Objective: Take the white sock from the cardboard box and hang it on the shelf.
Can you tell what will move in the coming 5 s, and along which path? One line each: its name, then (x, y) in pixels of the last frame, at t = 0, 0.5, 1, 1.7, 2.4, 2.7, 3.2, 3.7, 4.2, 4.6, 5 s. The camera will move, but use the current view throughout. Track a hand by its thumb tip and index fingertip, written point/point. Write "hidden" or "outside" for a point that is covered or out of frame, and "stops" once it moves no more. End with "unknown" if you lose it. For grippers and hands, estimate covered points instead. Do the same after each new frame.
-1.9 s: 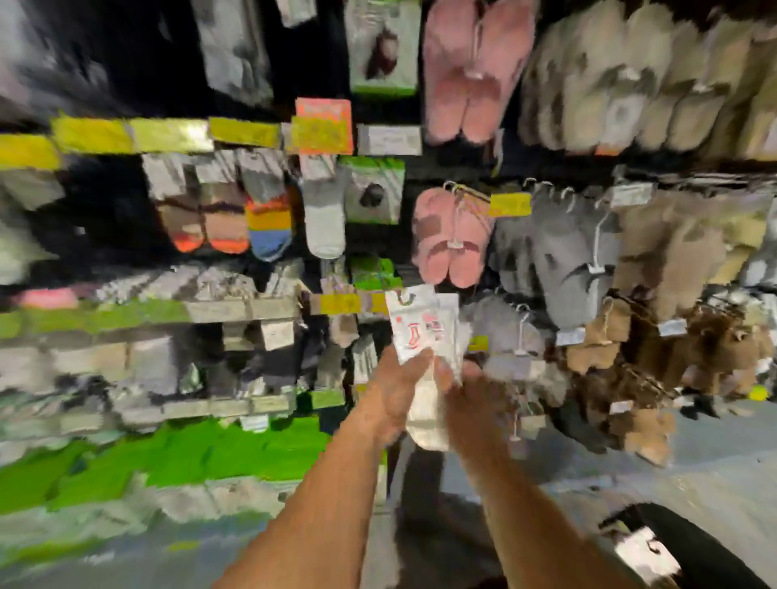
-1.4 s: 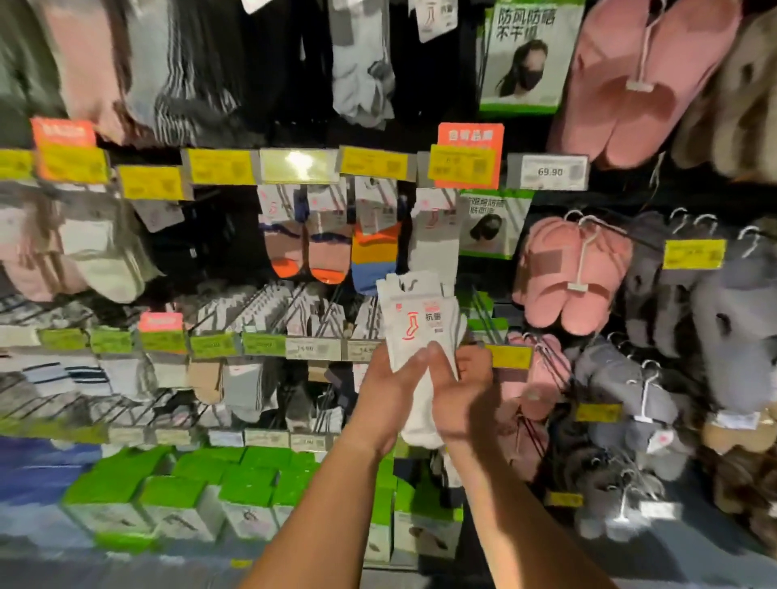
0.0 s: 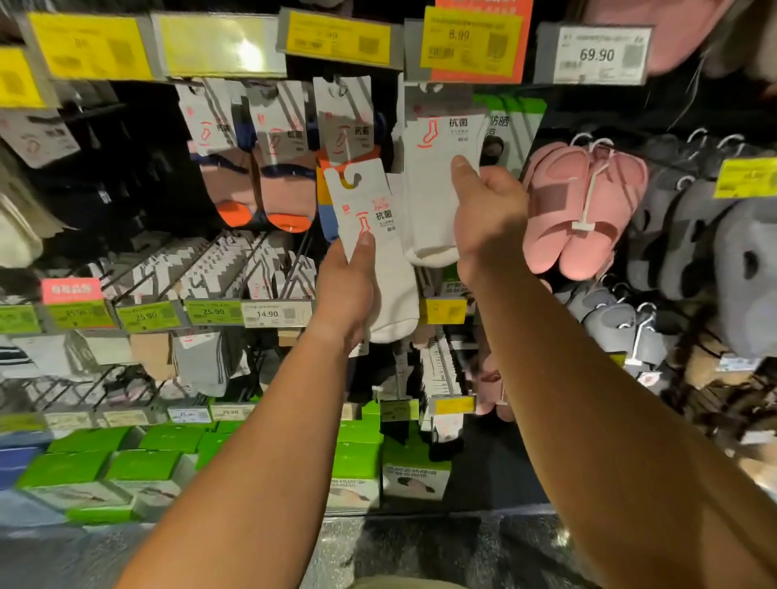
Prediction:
white sock pair with card label: (437, 180) (428, 174) (427, 127) hidden hidden hidden hidden hidden hidden hidden hidden
white sock pair with card label: (379, 257) (376, 262) (413, 243) (434, 200) (444, 188) (448, 182) (461, 181) (443, 181) (434, 158) hidden hidden
white sock pair with card label: hidden hidden (371, 220) (377, 236) (377, 237) (382, 237) (384, 234) (385, 232) (386, 228) (438, 193) (440, 180)
left hand: (365, 235)/(368, 222) (363, 240)/(363, 236) (368, 226)/(383, 221) (358, 225)/(368, 214) (356, 227)/(366, 214) (359, 226)/(371, 214) (362, 223)/(374, 212) (362, 212)/(374, 201) (368, 211)/(379, 206) (424, 169)/(430, 166) (425, 136)/(414, 175)
right hand: (459, 165)/(458, 196) (443, 166)/(448, 180) (420, 239)/(423, 247) (449, 201)/(447, 211) (459, 173)/(456, 198) (464, 157)/(465, 201) (473, 162)/(469, 187) (448, 163)/(449, 180) (442, 193)/(442, 208) (458, 193)/(456, 194) (457, 147)/(465, 183)

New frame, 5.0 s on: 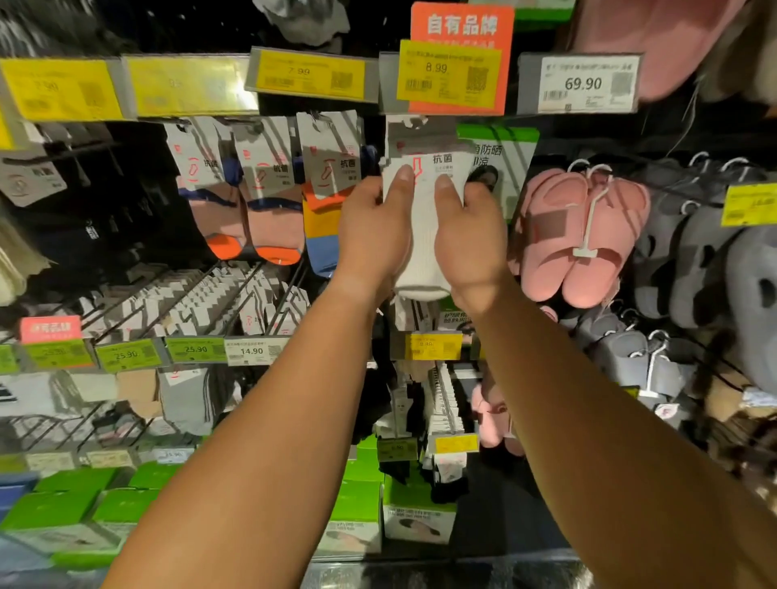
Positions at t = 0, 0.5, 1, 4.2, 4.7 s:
left hand: (408, 167)/(398, 208) (407, 256)/(388, 268) (648, 491)/(619, 493) outside outside
right hand: (443, 178)/(452, 215) (434, 254)/(430, 271) (684, 511)/(703, 531) outside outside

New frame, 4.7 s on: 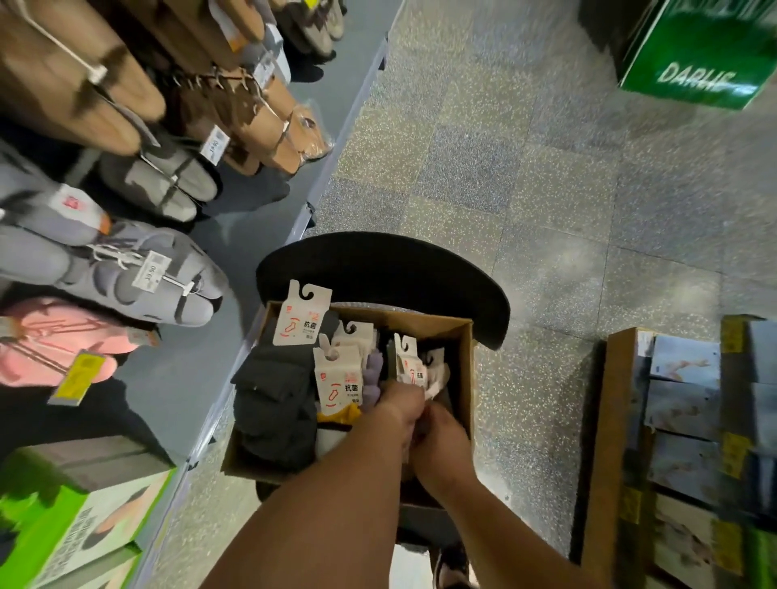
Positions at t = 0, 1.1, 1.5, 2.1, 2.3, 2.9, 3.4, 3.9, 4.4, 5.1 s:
white sock pair with card label: (410, 376) outside hidden hidden hidden hidden hidden hidden hidden hidden
left hand: (423, 384)/(417, 386) (80, 462)/(165, 407) unknown
right hand: (409, 428)/(407, 420) (119, 423)/(184, 386) unknown

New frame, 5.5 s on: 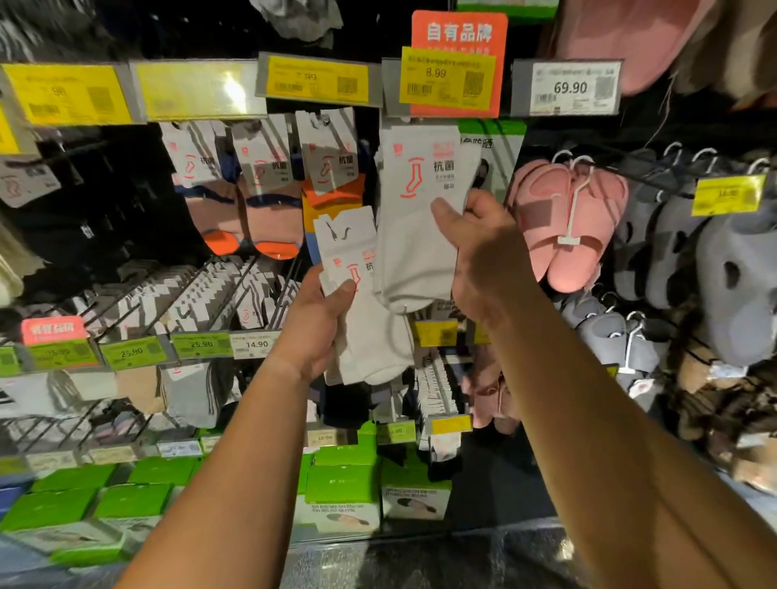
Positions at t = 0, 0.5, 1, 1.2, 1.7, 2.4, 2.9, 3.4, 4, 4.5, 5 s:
white sock pair with card label: (419, 219) (423, 213) (415, 203) (405, 202) (415, 171) hidden hidden hidden hidden hidden hidden
white sock pair with card label: (362, 304) (356, 299) (356, 306) (348, 310) (390, 287) (426, 216) (416, 206) (417, 167) hidden hidden hidden
white sock pair with card label: hidden hidden hidden hidden (341, 270) (356, 278) (348, 278) (380, 278) (421, 215) (429, 213) (417, 204)
left hand: (352, 287)/(350, 263) (343, 283)/(342, 260) (340, 288)/(341, 265) (331, 291)/(331, 269) (360, 263)/(361, 246) (344, 278)/(343, 250) (334, 279)/(333, 251) (369, 267)/(363, 249) (321, 246)/(330, 231) (317, 244)/(326, 231) (324, 243)/(334, 229)
right hand: (432, 210)/(429, 201) (439, 200)/(436, 192) (449, 206)/(465, 159) (426, 183)/(433, 192) (379, 281)/(393, 262) (436, 196)/(426, 190) (420, 181)/(423, 203) (383, 270)/(386, 255) (442, 205)/(432, 204) (444, 188)/(438, 199) (431, 207)/(451, 224)

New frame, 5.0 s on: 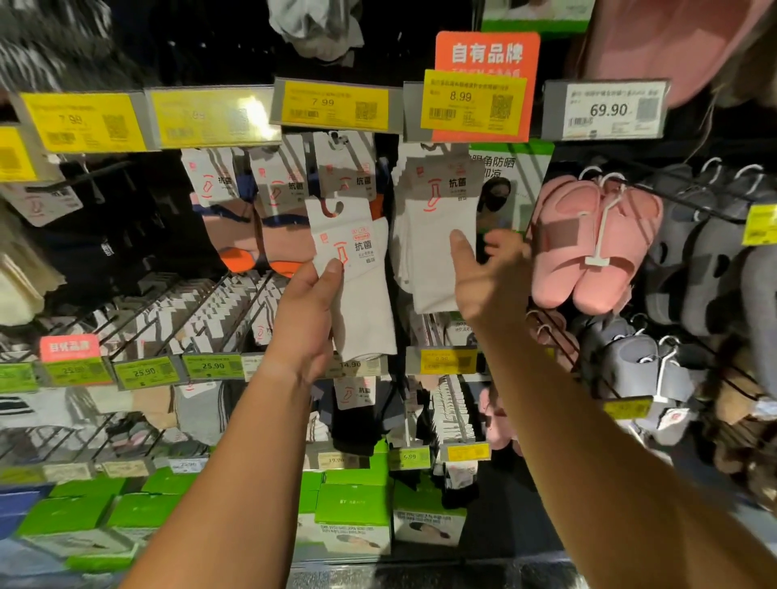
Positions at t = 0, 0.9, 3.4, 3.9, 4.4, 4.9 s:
white sock pair with card label: (356, 282) (451, 239) (435, 231) stops
left hand: (338, 268)/(350, 253) (432, 206)/(449, 195) (397, 206)/(434, 212) (379, 300)/(400, 295) outside outside
right hand: (452, 232)/(472, 248) (466, 193)/(487, 212) (479, 210)/(451, 223) (497, 299)/(503, 322) outside unknown

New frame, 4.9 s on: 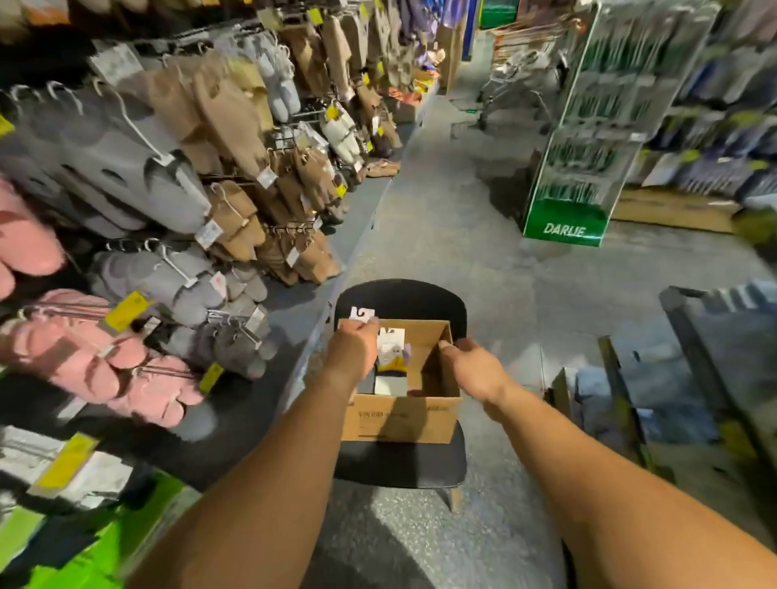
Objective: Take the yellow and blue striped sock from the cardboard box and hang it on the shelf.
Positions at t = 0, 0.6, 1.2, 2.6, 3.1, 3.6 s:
bunch of yellow and blue striped socks: (391, 362) (391, 362) (392, 361) (400, 356) (377, 277) (124, 372)
left hand: (371, 319)/(372, 330) (390, 338)/(396, 339) (392, 346)/(395, 345) (385, 334)/(391, 339) (363, 248)/(362, 259) (49, 360)/(76, 365)
right hand: (444, 341)/(447, 346) (407, 350)/(407, 363) (388, 357)/(391, 359) (401, 346)/(401, 345) (367, 263)/(373, 259) (82, 369)/(98, 341)

